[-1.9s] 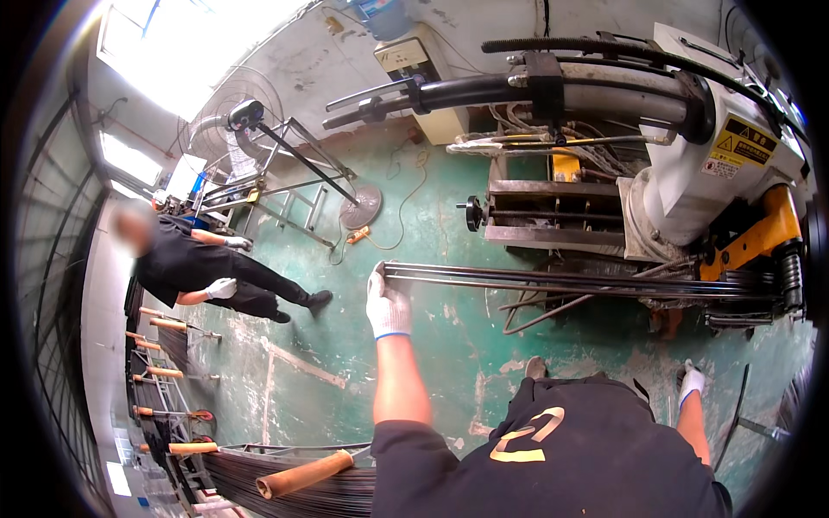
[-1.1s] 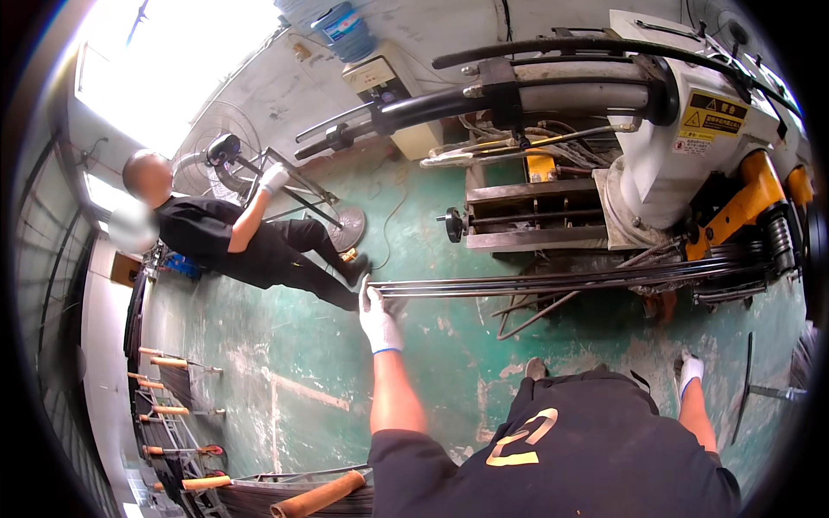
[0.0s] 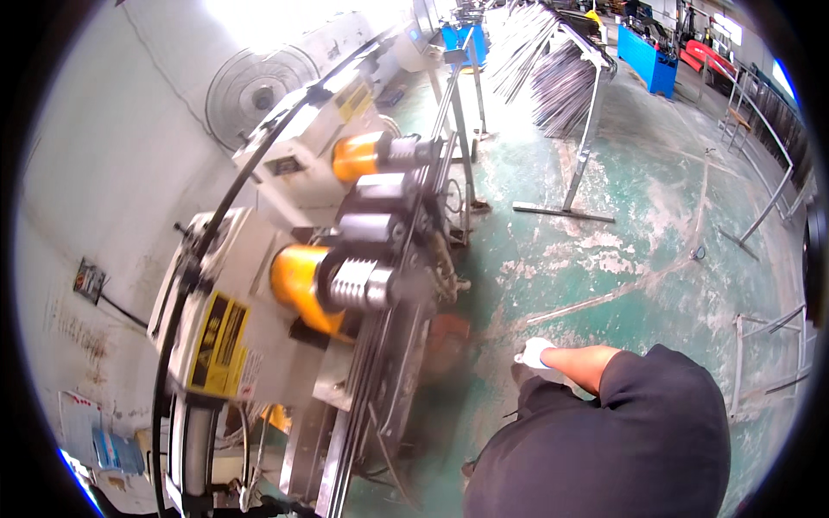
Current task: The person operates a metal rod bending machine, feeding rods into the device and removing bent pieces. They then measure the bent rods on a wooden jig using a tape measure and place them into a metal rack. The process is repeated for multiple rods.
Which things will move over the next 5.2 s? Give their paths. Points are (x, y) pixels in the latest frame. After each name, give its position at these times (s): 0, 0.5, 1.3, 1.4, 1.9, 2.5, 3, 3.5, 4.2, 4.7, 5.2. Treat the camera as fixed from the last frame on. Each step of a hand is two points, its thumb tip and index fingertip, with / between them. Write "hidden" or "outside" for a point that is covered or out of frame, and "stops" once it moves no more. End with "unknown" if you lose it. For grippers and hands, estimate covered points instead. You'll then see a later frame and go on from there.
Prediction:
bundle of black metal rods: (395, 272) (395, 272) (395, 272) (395, 272) (395, 272) (395, 272) (395, 272) (407, 237) (414, 238) stops
left hand: (467, 457)/(461, 454) (443, 454)/(444, 452) (457, 451)/(457, 451) (456, 454)/(456, 453) (497, 395)/(497, 396) (467, 437)/(474, 430) outside/(356, 514) (132, 364)/(138, 366) (181, 188)/(184, 199) (182, 187)/(184, 203) (182, 181)/(181, 202)
right hand: (514, 359)/(528, 355) (543, 297)/(551, 298) (537, 301)/(546, 302) (524, 295)/(531, 295) (555, 278)/(564, 277) (527, 217)/(536, 220) (443, 94)/(445, 96) (383, 25)/(393, 23) (323, 28)/(323, 34) (332, 40)/(330, 43) (331, 28)/(335, 32)

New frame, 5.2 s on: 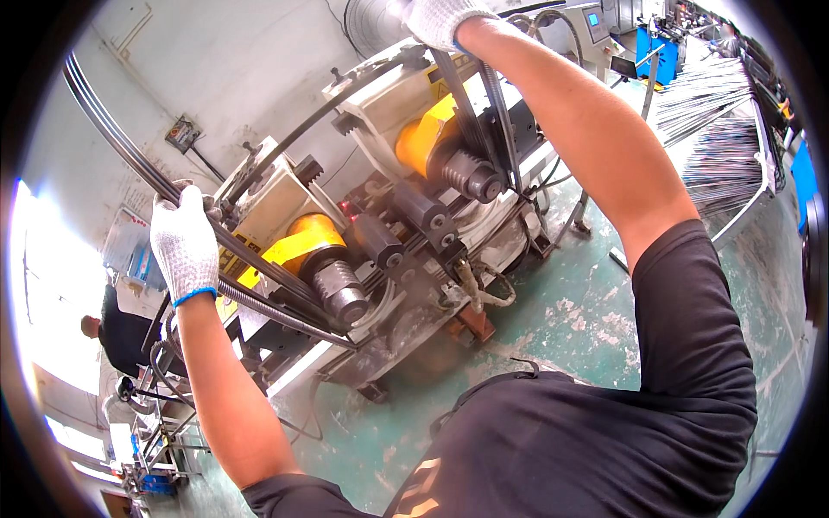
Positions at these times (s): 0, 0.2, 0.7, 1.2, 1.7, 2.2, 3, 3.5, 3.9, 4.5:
bundle of black metal rods: (421, 263) (420, 264) (419, 257) (420, 257) (421, 254) (434, 258) (524, 432) (553, 503) outside outside
left hand: (188, 184)/(193, 192) (189, 186)/(194, 193) (184, 210)/(186, 215) (186, 217)/(188, 229) (187, 220)/(188, 227) (170, 264)/(171, 267) outside outside unknown
right hand: (396, 4)/(412, 6) (395, 8)/(415, 8) (420, 24)/(432, 22) (418, 20)/(435, 27) (419, 37)/(436, 34) (450, 28)/(471, 33) (551, 365)/(550, 355) (513, 505)/(511, 498) outside outside

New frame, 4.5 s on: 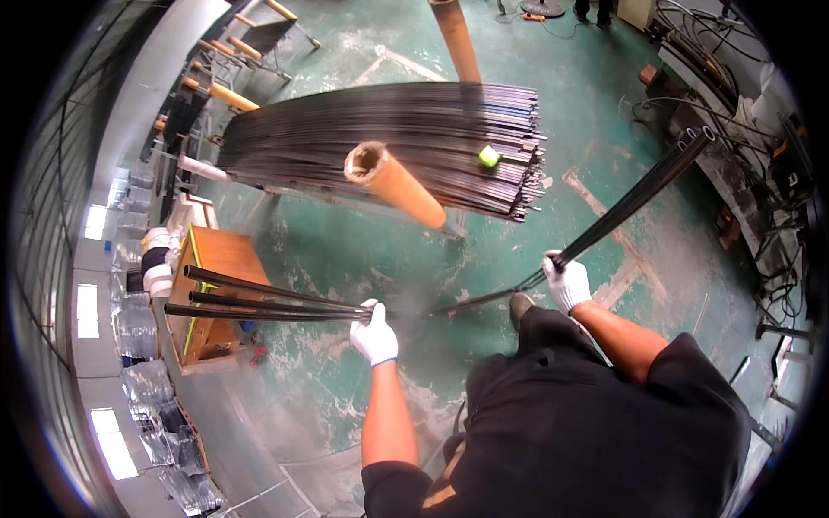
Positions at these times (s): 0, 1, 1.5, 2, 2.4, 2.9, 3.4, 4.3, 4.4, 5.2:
bundle of black metal rods: (473, 302) (392, 267) (405, 259) (412, 257) (417, 264) (417, 264) hidden hidden hidden hidden
large U-shaped black rod: hidden hidden hidden (382, 229) (378, 236) (395, 292) (493, 442) outside outside hidden
left hand: (379, 304)/(374, 300) (300, 224)/(300, 222) (317, 205)/(317, 202) (321, 195)/(323, 196) (318, 207)/(319, 210) (350, 232)/(350, 232) (499, 305)/(501, 298) (711, 491)/(710, 490) (713, 494)/(712, 493) unknown
right hand: (547, 260)/(547, 257) (412, 245)/(415, 249) (406, 229)/(412, 231) (407, 216)/(418, 219) (405, 239)/(410, 243) (437, 327)/(443, 332) outside outside outside unknown

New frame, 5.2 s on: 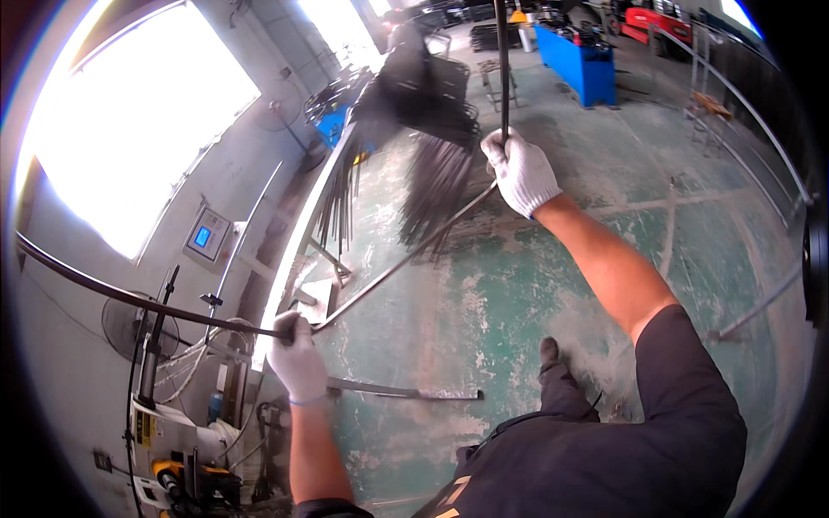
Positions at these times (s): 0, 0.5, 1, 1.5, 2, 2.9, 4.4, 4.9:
large U-shaped black rod: (408, 256) (331, 181) (311, 186) (311, 197) (304, 199) (292, 203) (298, 192) (298, 193)
left hand: (300, 317)/(301, 315) (263, 248)/(263, 247) (274, 247)/(273, 250) (273, 257)/(272, 253) (261, 258)/(262, 255) (261, 249)/(262, 246) (253, 259)/(255, 255) (251, 263)/(253, 258)
right hand: (485, 139)/(489, 146) (359, 111)/(364, 111) (320, 136)/(322, 134) (317, 146)/(317, 145) (318, 146)/(315, 148) (317, 149)/(311, 150) (329, 143)/(326, 144) (329, 142)/(326, 143)

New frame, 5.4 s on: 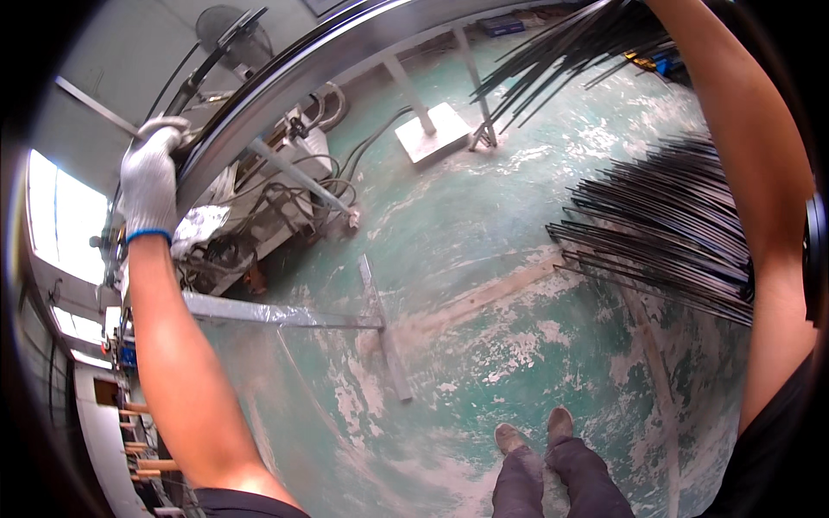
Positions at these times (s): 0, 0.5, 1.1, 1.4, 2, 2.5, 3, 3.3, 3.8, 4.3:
large U-shaped black rod: (317, 28) (344, 34) (352, 16) (352, 12) (343, 40) (369, 469) outside outside (222, 500) (212, 513)
left hand: (171, 133)/(183, 123) (180, 121)/(193, 114) (167, 127)/(181, 123) (161, 140)/(171, 133) (174, 156)/(180, 144) (230, 440)/(221, 423) (194, 502)/(199, 497) (197, 515)/(201, 512) outside outside
right hand: outside outside outside outside outside (605, 2)/(553, 50) (290, 405)/(312, 407) (226, 420)/(247, 425) (171, 432)/(177, 435) (176, 471)/(180, 472)

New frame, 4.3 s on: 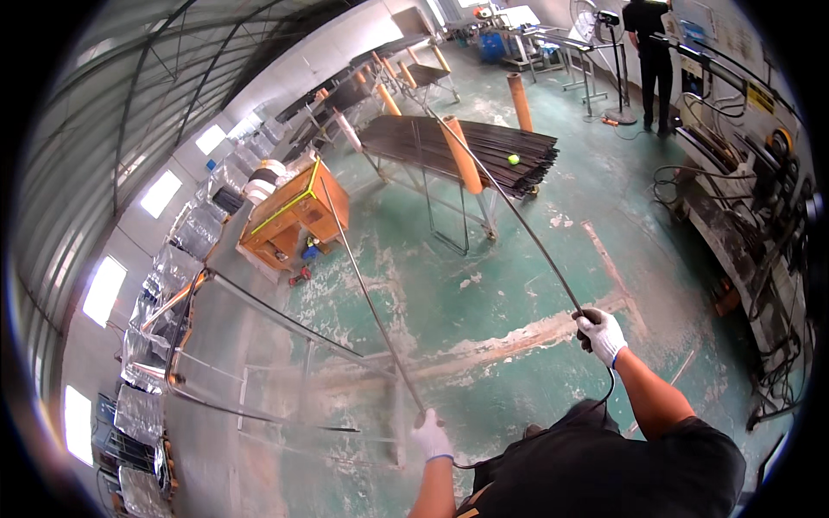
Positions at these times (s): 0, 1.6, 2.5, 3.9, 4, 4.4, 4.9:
large U-shaped black rod: (538, 438) (331, 235) (330, 182) (309, 182) (309, 182) (316, 186) (319, 189)
left hand: (428, 409)/(432, 412) (317, 218)/(313, 220) (313, 180)/(313, 181) (273, 194)/(276, 195) (273, 197)/(276, 197) (282, 203)/(283, 204) (283, 205)/(285, 206)
right hand: (579, 320)/(574, 322) (521, 173)/(528, 166) (462, 228)/(465, 226) (317, 176)/(318, 177) (314, 177)/(316, 178) (309, 176)/(312, 172) (318, 163)/(319, 164)

